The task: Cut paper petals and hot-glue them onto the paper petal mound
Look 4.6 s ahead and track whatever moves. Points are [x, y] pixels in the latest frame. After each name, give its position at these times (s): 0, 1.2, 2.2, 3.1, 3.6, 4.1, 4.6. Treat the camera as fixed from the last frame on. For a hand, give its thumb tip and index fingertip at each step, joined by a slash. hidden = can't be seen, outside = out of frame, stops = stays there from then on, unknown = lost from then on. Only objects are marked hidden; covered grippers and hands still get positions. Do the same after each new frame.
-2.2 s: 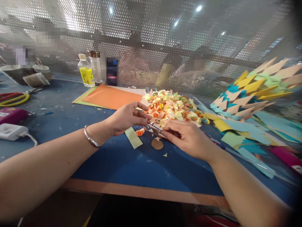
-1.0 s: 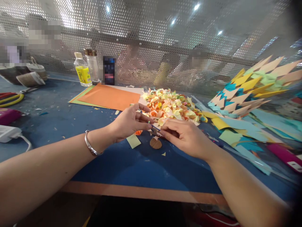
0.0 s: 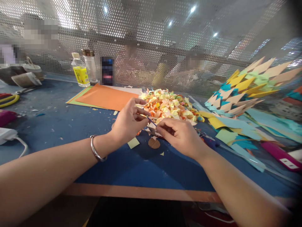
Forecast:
thin blue craft stick: [154, 124] [153, 122] [156, 131] [167, 147] stops
small orange paper flower piece: [138, 133] [138, 133] [138, 133] [138, 133] [138, 131] [146, 124] [152, 127]
left hand: [150, 121]/[146, 106] [150, 119]/[143, 109] [144, 119]/[142, 108] [139, 123]/[142, 121] [141, 134]/[144, 133] [143, 125]/[150, 116] [149, 127]/[156, 115]
right hand: [157, 128]/[159, 134] [154, 127]/[155, 132] [159, 133]/[163, 138] [162, 125]/[163, 129] [160, 126]/[161, 130] [155, 128]/[155, 133] [155, 128]/[154, 131]

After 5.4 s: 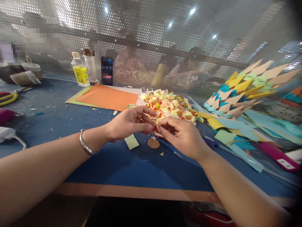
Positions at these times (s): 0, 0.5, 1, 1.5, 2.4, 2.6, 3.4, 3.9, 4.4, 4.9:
small orange paper flower piece: [155, 128] [155, 128] [153, 128] [152, 134] [149, 135] [149, 136] [152, 133] [149, 135] [147, 141] [147, 142]
left hand: [154, 127]/[157, 117] [154, 126]/[155, 119] [152, 124]/[152, 118] [151, 129]/[154, 119] [151, 134]/[152, 130] [152, 136]/[151, 131] [152, 130]/[152, 128] [151, 131]/[150, 129] [148, 138]/[152, 130] [152, 133]/[154, 128]
right hand: [158, 129]/[157, 133] [159, 131]/[157, 133] [157, 131]/[156, 134] [156, 134]/[155, 137] [155, 135]/[152, 136] [155, 135]/[152, 137] [156, 133]/[154, 134] [154, 135]/[152, 137] [152, 142]/[148, 140] [151, 144]/[148, 143]

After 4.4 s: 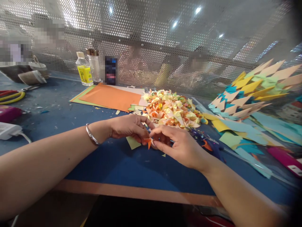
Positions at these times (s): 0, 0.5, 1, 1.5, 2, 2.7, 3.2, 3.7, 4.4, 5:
small orange paper flower piece: [149, 141] [149, 142] [156, 127] [157, 127] [157, 127] [157, 128] [157, 128] [157, 128] stops
left hand: [150, 139]/[154, 130] [155, 133]/[156, 128] [149, 124]/[152, 123] [150, 126]/[153, 125] [150, 125]/[152, 124] [149, 126]/[153, 126] [148, 126]/[153, 127] [149, 126]/[154, 127] [155, 131]/[155, 130] [153, 130]/[153, 132]
right hand: [154, 143]/[150, 141] [153, 145]/[149, 143] [159, 131]/[158, 127] [160, 130]/[158, 126] [160, 130]/[158, 126] [160, 130]/[158, 126] [160, 130]/[158, 126] [160, 131]/[158, 127] [159, 132]/[157, 128] [158, 133]/[157, 131]

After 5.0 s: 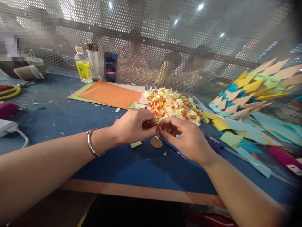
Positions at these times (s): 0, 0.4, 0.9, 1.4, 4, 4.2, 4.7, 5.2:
small orange paper flower piece: [158, 129] [157, 127] [155, 128] [153, 130] [150, 120] [151, 120] [153, 123] [156, 130]
blue hot glue gun: [214, 144] [214, 144] [214, 144] [214, 144] [230, 140] [230, 135] [220, 132] [206, 138]
left hand: [154, 128]/[154, 130] [152, 129]/[155, 130] [153, 130]/[151, 130] [150, 132]/[152, 133] [147, 119]/[147, 120] [149, 118]/[148, 119] [153, 122]/[151, 120] [157, 128]/[155, 128]
right hand: [159, 131]/[158, 129] [160, 130]/[157, 127] [158, 130]/[156, 129] [157, 131]/[157, 136] [230, 149]/[231, 148] [233, 149]/[226, 144] [209, 145]/[204, 150] [192, 149]/[192, 161]

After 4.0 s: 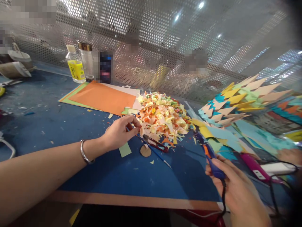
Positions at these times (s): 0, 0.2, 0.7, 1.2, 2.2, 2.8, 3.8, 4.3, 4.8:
small orange paper flower piece: [141, 131] [142, 131] [143, 135] [145, 143] [146, 146] [146, 146] [140, 125] [136, 117] [133, 114]
blue hot glue gun: [209, 153] [208, 150] [198, 154] [186, 156] [187, 160] [186, 160] [193, 153] [178, 160] [178, 160]
left hand: [138, 129]/[138, 130] [140, 129]/[139, 130] [143, 134]/[142, 131] [146, 141]/[145, 140] [144, 144]/[145, 144] [145, 143]/[145, 144] [138, 125]/[138, 124] [135, 118]/[133, 117] [133, 113]/[129, 114]
right hand: [209, 159]/[210, 157] [210, 162]/[207, 155] [190, 160]/[186, 163] [175, 163]/[175, 171] [176, 168]/[173, 168] [174, 167]/[173, 163] [189, 154]/[193, 164] [171, 142]/[174, 147] [147, 127]/[149, 129]

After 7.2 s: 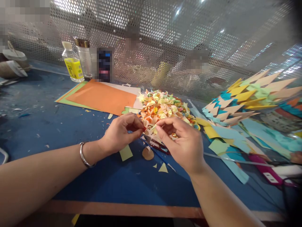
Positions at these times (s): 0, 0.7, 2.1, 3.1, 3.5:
right hand: [159, 128]/[158, 128] [157, 130]/[156, 128] [154, 134]/[153, 131] [155, 135]/[154, 134] [154, 135]/[154, 134]

